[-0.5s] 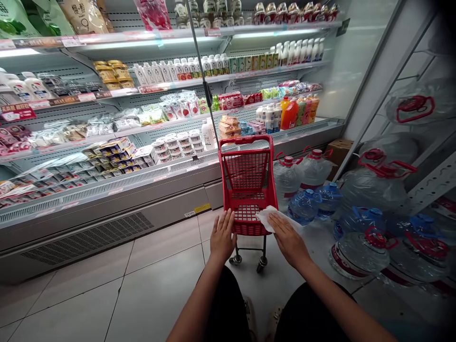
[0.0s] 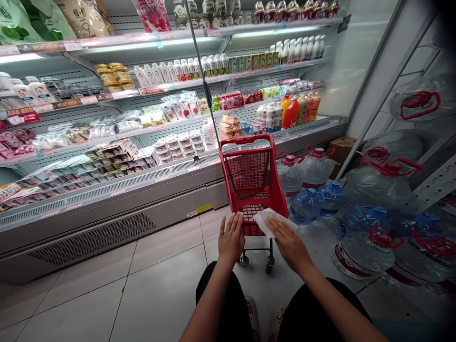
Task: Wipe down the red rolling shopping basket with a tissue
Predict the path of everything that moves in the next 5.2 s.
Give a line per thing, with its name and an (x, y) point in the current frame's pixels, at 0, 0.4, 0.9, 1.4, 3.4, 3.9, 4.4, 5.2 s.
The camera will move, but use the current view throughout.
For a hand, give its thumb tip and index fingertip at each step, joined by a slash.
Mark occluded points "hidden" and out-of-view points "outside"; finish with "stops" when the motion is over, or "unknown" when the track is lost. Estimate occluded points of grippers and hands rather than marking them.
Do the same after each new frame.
red rolling shopping basket: (253, 188) (255, 188) (254, 192) (248, 195) (270, 198) (267, 200) (259, 201) (253, 199)
white tissue: (267, 220) (295, 209) (284, 229) (294, 216) hidden (285, 216) (281, 222) (284, 221)
left hand: (240, 233)/(244, 214) (259, 244)/(265, 224) (270, 233)/(274, 218) (262, 226)/(266, 209) (247, 216)/(249, 194) (254, 215)/(253, 199) (244, 213)/(241, 196) (251, 217)/(250, 199)
right hand: (278, 236)/(266, 221) (299, 220)/(293, 205) (279, 245)/(270, 228) (296, 231)/(291, 214) unknown

